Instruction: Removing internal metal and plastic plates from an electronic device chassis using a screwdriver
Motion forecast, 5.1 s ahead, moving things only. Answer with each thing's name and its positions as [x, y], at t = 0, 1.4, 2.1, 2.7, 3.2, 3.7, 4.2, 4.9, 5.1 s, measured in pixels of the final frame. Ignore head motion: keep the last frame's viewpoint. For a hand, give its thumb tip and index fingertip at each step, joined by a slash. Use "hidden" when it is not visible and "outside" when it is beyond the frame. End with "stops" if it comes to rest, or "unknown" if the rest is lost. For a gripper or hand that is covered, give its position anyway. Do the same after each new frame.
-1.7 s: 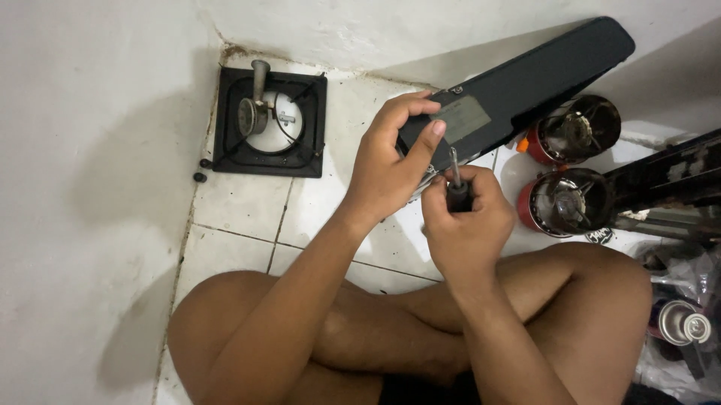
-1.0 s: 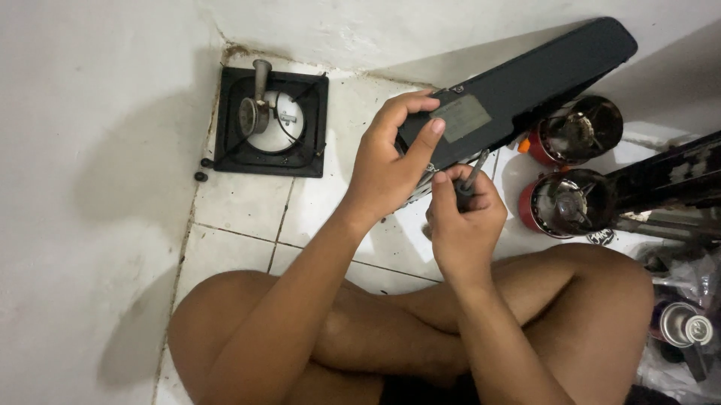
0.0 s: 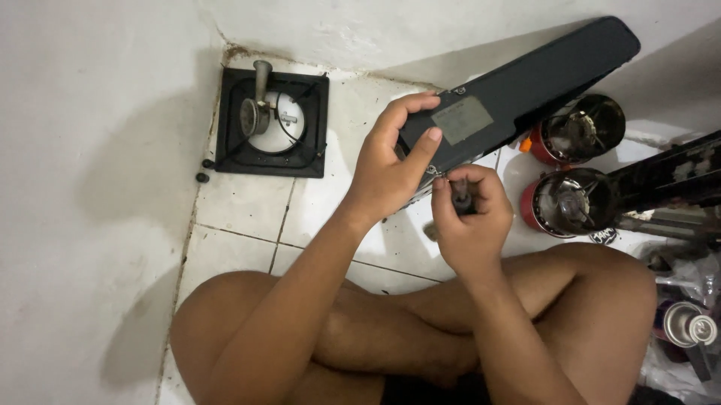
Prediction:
black metal portable stove chassis: [514, 101] [514, 102] [505, 108] [505, 106] [480, 99] stops
black-handled screwdriver: [462, 196] [472, 202] [534, 214] [527, 217] [586, 247] [606, 259] [583, 246] [558, 230] [555, 230]
left hand: [439, 128]/[440, 102] [440, 128]/[441, 106] [417, 122]/[426, 97] [408, 116]/[417, 87] [174, 308]/[179, 302] [268, 273]/[250, 266] [247, 244]/[248, 244] [258, 166]/[258, 157] [259, 142]/[263, 131]
right hand: [441, 179]/[450, 179] [453, 183]/[454, 179] [513, 203]/[518, 196] [505, 208]/[510, 199] [554, 242]/[563, 229] [573, 248]/[573, 244] [556, 237]/[560, 227] [536, 225]/[536, 217] [538, 227]/[541, 210]

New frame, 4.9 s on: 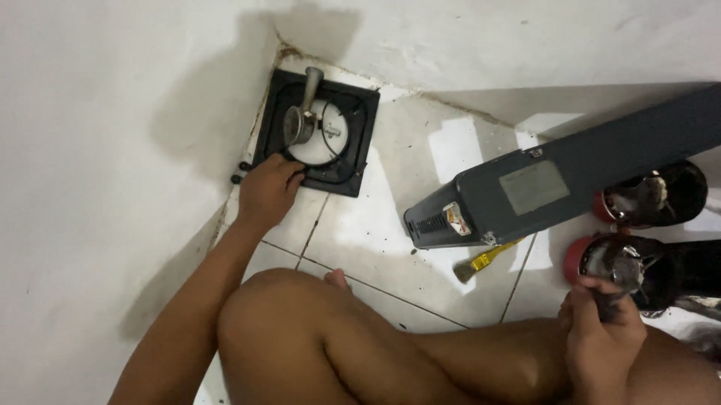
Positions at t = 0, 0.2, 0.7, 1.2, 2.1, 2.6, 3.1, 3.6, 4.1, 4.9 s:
black metal portable stove chassis: [575, 177] [575, 177] [598, 188] [526, 197] [690, 165] [697, 176] [718, 168] outside [714, 164] [707, 165]
black-handled screwdriver: [608, 304] [605, 305] [545, 258] [544, 235] hidden hidden hidden hidden hidden hidden
left hand: [298, 179]/[299, 169] [308, 162]/[313, 151] [511, 252]/[491, 171] [515, 244]/[506, 197] [518, 244]/[505, 195] [512, 245]/[512, 199] [522, 248]/[501, 208] [523, 245]/[508, 202] [520, 242]/[505, 202] [514, 243]/[503, 204]
right hand: [583, 293]/[584, 284] [587, 297]/[593, 279] [565, 276]/[536, 248] [551, 252]/[570, 253] [532, 250]/[540, 256] [479, 258]/[516, 207] [474, 229]/[544, 214] [536, 234]/[544, 211] [541, 260]/[494, 210] [543, 243]/[546, 217]

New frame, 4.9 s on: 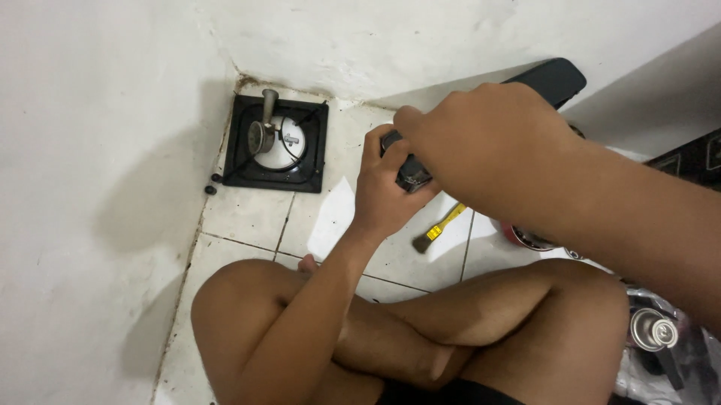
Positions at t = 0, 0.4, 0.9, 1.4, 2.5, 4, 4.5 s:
black metal portable stove chassis: [537, 85] [526, 89] [518, 94] [481, 130] [474, 132] [484, 144] [474, 129]
black-handled screwdriver: hidden [431, 157] [426, 171] [549, 186] [422, 230] stops
left hand: [441, 181]/[425, 148] [414, 195]/[414, 177] [409, 193]/[408, 187] [416, 185]/[406, 186] [355, 142]/[358, 149] [369, 144]/[376, 159] [370, 150]/[379, 158]
right hand: [444, 154]/[443, 135] [451, 164]/[396, 143] [456, 177]/[406, 171] [570, 204]/[570, 171] [464, 257]/[456, 236] [404, 214]/[421, 212] [408, 207]/[423, 185]

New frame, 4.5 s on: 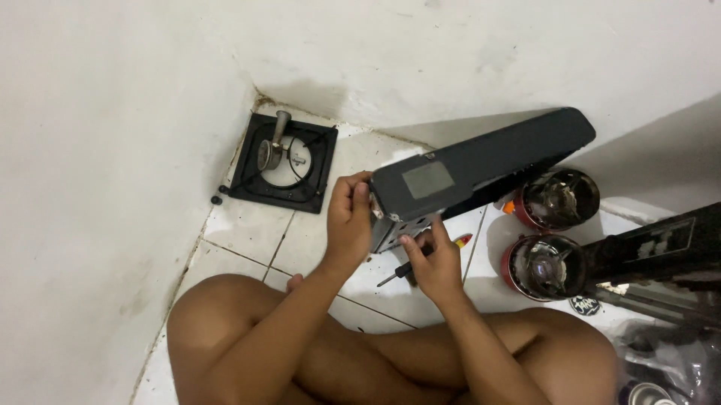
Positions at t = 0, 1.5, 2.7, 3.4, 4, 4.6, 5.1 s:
black metal portable stove chassis: [475, 171] [479, 178] [486, 190] [474, 194] [473, 198] stops
black-handled screwdriver: [402, 270] [402, 270] [533, 303] [436, 170] [428, 172] [429, 175] [422, 176]
left hand: [364, 186]/[372, 194] [267, 180]/[259, 190] [437, 234]/[420, 167] stops
right hand: [403, 241]/[421, 221] [419, 244]/[436, 211] [538, 320]/[531, 281] [469, 162]/[466, 148] [483, 155]/[462, 153] [477, 162]/[465, 158] [481, 158]/[461, 153]

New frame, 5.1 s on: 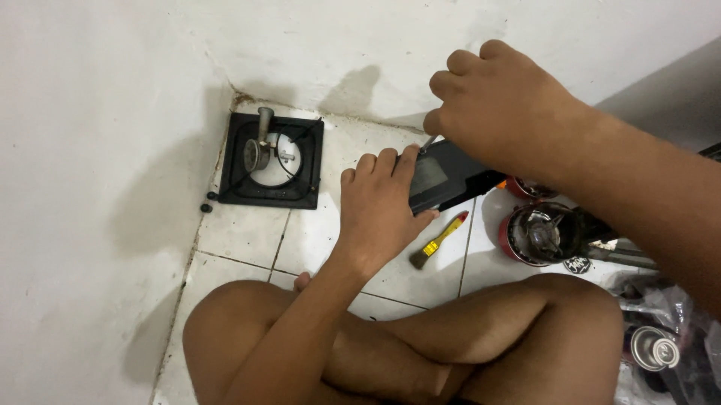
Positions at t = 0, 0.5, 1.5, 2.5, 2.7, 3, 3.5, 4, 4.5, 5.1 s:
black metal portable stove chassis: [458, 174] [460, 173] [464, 173] [467, 170] [467, 174] [472, 178] [480, 179] stops
black-handled screwdriver: [430, 141] [436, 139] hidden hidden [434, 146] [440, 141] [453, 132] [464, 121] [464, 119] [451, 139]
right hand: [474, 126]/[452, 124] [481, 127]/[456, 123] [477, 125]/[480, 139] [412, 112]/[460, 135] [448, 117]/[433, 106] [422, 136]/[451, 98] [444, 136]/[446, 97] [455, 134]/[453, 89] [458, 126]/[446, 92] [437, 98]/[477, 103]

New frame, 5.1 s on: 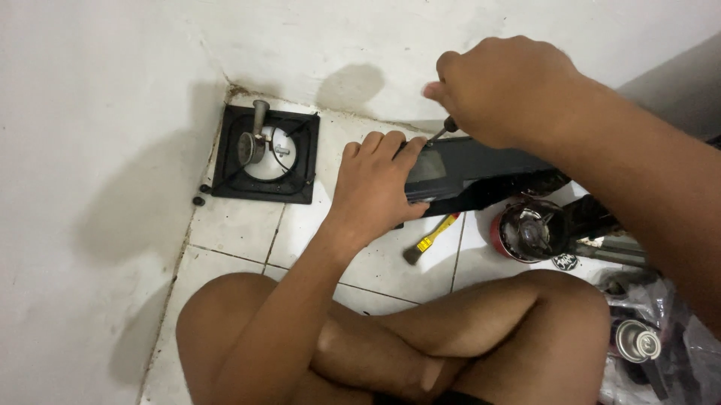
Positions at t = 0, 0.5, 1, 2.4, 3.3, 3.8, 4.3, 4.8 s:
black metal portable stove chassis: [475, 171] [476, 174] [476, 173] [463, 174] [474, 162] [462, 155] [455, 110] [460, 102]
black-handled screwdriver: [449, 125] [457, 125] [463, 126] [479, 141] [552, 220] [550, 206] [535, 194] [509, 193]
left hand: [421, 206]/[419, 138] [420, 203]/[420, 136] [420, 204]/[420, 137] [424, 204]/[422, 135] [426, 200]/[353, 131] [417, 195]/[360, 134] [407, 126]/[363, 51] [413, 128]/[354, 56]
right hand: [435, 85]/[473, 92] [424, 106]/[452, 106] [488, 131]/[466, 127] [463, 142]/[460, 126] [538, 202]/[537, 205] [546, 183]/[543, 184] [524, 179]/[520, 180] [496, 181]/[487, 182]

